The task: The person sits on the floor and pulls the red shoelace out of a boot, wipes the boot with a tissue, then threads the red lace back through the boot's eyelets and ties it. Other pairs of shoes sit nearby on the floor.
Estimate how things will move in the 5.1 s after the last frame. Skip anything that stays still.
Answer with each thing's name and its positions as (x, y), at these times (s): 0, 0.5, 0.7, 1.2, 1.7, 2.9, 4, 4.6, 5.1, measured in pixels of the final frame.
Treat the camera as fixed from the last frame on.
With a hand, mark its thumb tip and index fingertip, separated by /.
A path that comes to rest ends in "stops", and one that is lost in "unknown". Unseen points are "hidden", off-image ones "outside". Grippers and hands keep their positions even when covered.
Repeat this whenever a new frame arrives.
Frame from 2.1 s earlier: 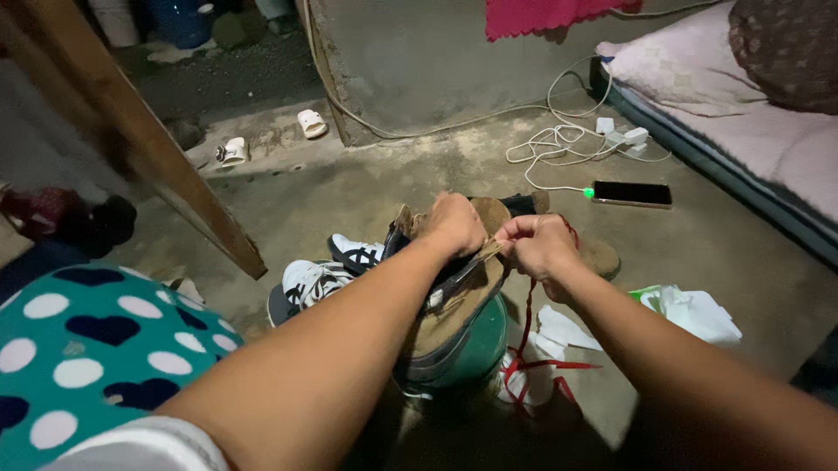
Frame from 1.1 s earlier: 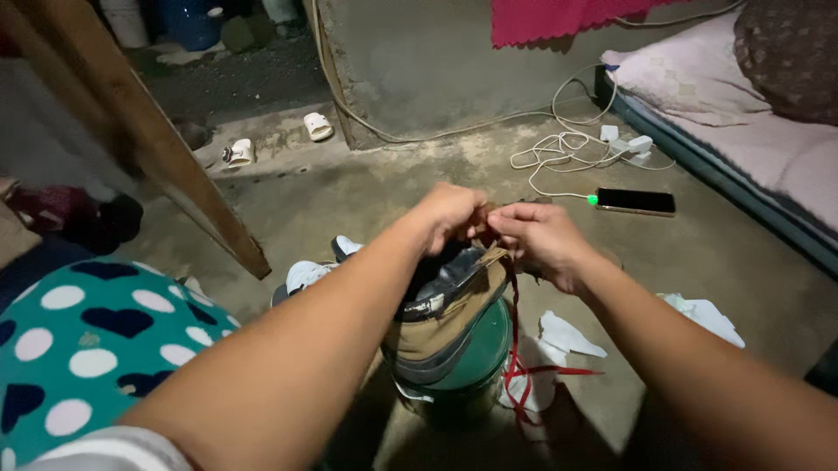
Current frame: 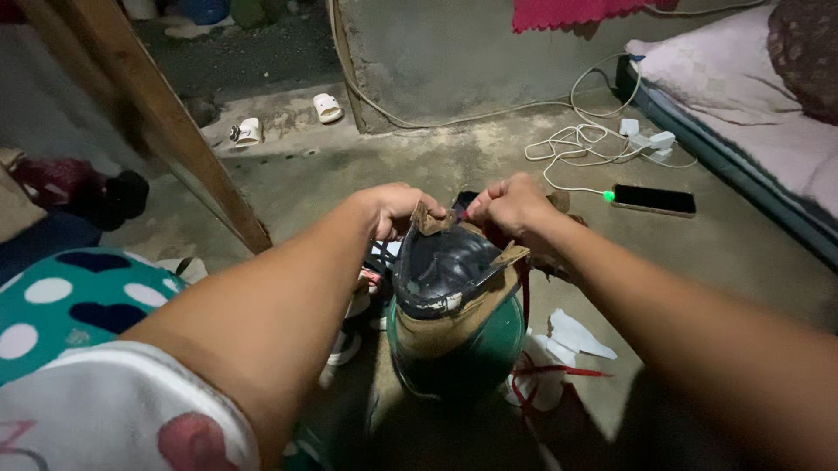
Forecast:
tan and black boot: (453, 281) (455, 282) (456, 282) (456, 282) (458, 284) (465, 275) (488, 300) stops
red shoelace: (526, 307) (528, 305) (529, 304) (528, 302) (528, 303) (535, 297) (414, 227) (474, 235) (417, 204)
left hand: (442, 212)/(438, 217) (445, 210)/(441, 215) (444, 210)/(441, 211) (442, 208)/(442, 210) (445, 202)/(439, 210) (390, 199)/(393, 204) (299, 173)/(301, 171) (430, 242)/(426, 252) (396, 165)/(402, 175)
right hand: (474, 213)/(476, 217) (464, 214)/(464, 214) (463, 214)/(465, 215) (459, 215)/(472, 217) (459, 215)/(469, 216) (545, 219)/(536, 212) (546, 257)/(528, 256) (548, 213)/(535, 225) (502, 213)/(504, 213)

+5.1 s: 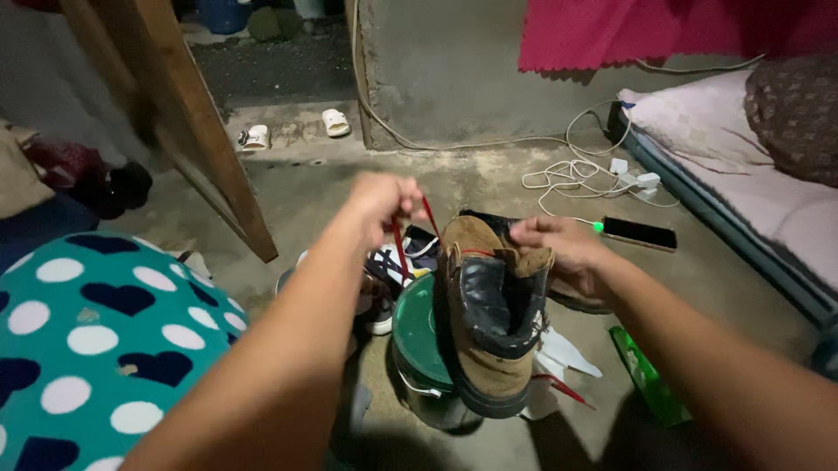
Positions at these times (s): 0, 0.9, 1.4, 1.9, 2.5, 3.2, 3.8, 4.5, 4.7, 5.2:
red shoelace: (431, 220) (404, 236) (412, 206) (447, 188) (460, 120) (467, 87) (409, 252) (461, 213) (468, 211) (496, 216)
left hand: (413, 182)/(418, 191) (361, 162)/(362, 170) (354, 108)/(359, 122) (451, 42)/(465, 55) outside outside (381, 130)/(393, 125) (434, 164)/(435, 158) (439, 163)/(440, 160) (513, 156)/(512, 160)
right hand: (510, 233)/(511, 235) (519, 271)/(520, 274) (526, 222)/(522, 232) (521, 109)/(500, 105) outside outside (594, 226)/(599, 233) (482, 213)/(471, 209) (476, 195)/(473, 205) (498, 187)/(488, 195)

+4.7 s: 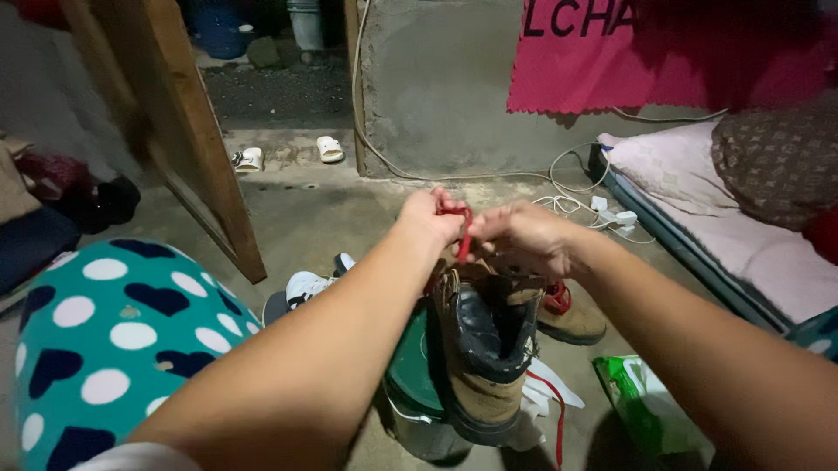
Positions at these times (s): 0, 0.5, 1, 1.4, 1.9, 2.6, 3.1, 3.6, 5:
red shoelace: (465, 241) (492, 247) (492, 243) (481, 274) (501, 277) (562, 397) stops
left hand: (437, 194)/(439, 191) (510, 194)/(508, 196) (492, 230)/(485, 241) (484, 244)/(481, 245) (504, 269)/(487, 263) (496, 283)/(483, 266) (486, 279)/(495, 268) (493, 283)/(470, 275) (499, 280)/(477, 264)
right hand: (475, 227)/(472, 236) (496, 221)/(486, 227) (496, 223)/(488, 221) (515, 274)/(506, 280) (529, 281)/(515, 278) (522, 281)/(513, 281) (516, 282)/(508, 285) (516, 271)/(513, 285) (522, 275)/(513, 281)

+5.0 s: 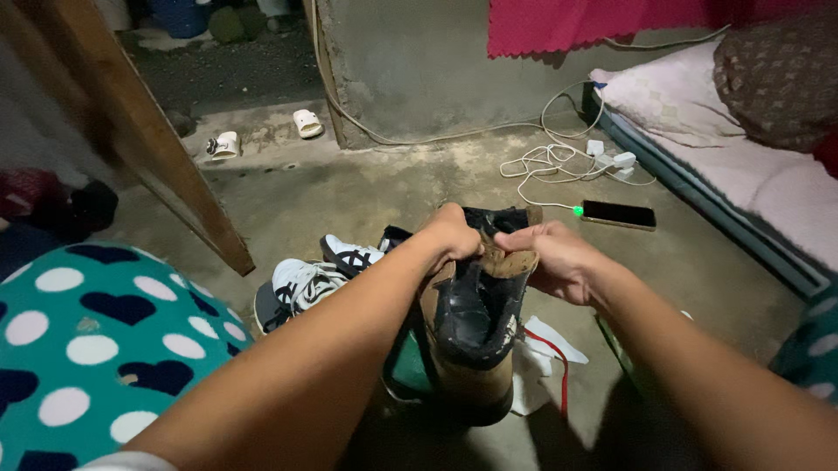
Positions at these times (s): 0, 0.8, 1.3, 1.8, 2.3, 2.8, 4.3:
red shoelace: (563, 360) (564, 362) (565, 362) (565, 363) (565, 362) (567, 362) (471, 246)
left hand: (482, 250)/(459, 236) (485, 242)/(455, 234) (481, 246)/(456, 232) (484, 249)/(459, 237) (480, 254)/(457, 240) (456, 263)/(456, 244) (423, 248)/(422, 252)
right hand: (504, 243)/(495, 250) (495, 247)/(489, 253) (501, 251)/(495, 254) (498, 248)/(491, 254) (495, 248)/(490, 256) (488, 251)/(487, 263) (533, 237)/(526, 243)

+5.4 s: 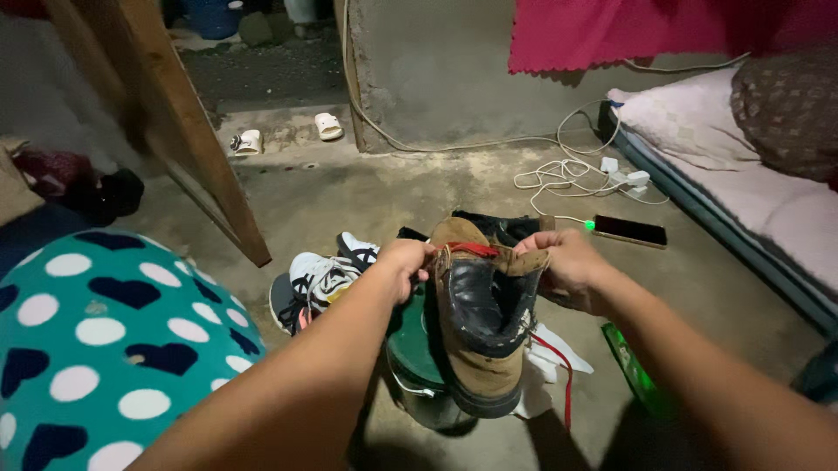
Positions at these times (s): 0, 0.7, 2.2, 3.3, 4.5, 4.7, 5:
red shoelace: (477, 249) (488, 256) (549, 319) (592, 244) (471, 186) (479, 196) (500, 229)
left hand: (433, 248)/(439, 252) (453, 254)/(452, 259) (457, 244)/(456, 251) (615, 236)/(614, 238) (455, 177)/(463, 177) (461, 183)/(472, 181) (463, 224)/(449, 236)
right hand: (513, 256)/(512, 258) (564, 260)/(563, 274) (544, 276)/(552, 289) (608, 177)/(594, 169) (488, 177)/(474, 162) (486, 181)/(480, 165) (492, 200)/(480, 198)

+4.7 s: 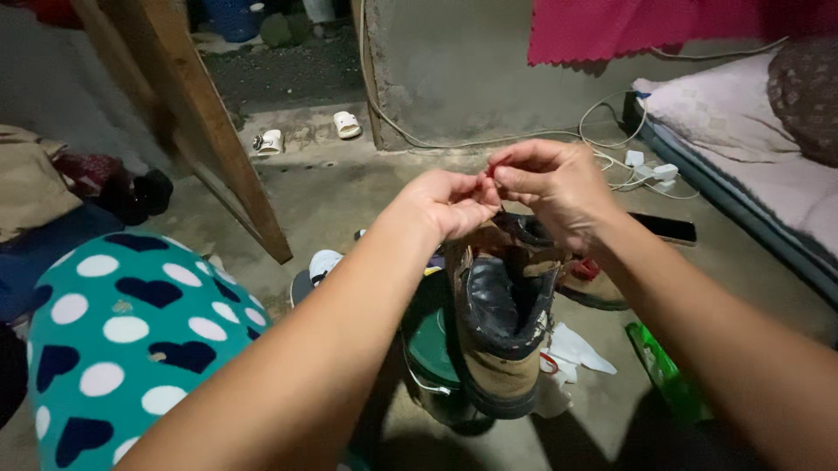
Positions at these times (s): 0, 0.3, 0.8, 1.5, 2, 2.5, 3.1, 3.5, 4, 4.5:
red shoelace: (495, 190) (516, 222) (467, 248) (458, 250) (461, 248) (477, 247) (443, 253) (477, 248) (478, 246) (484, 247)
left hand: (477, 177)/(488, 174) (479, 217)/(464, 230) (441, 253)/(438, 258) (439, 263)/(446, 260) (422, 241)/(423, 251) (362, 268)/(353, 271) (380, 255)/(387, 274) (448, 265)/(455, 253) (386, 262)/(392, 263) (446, 262)/(447, 259)
right hand: (501, 174)/(495, 157) (508, 193)/(495, 192) (481, 251)/(479, 250) (465, 257)/(466, 248) (475, 258)/(467, 218) (559, 221)/(550, 216) (532, 258)/(528, 261) (521, 257)/(523, 258) (548, 246)/(534, 234) (532, 257)/(527, 259)

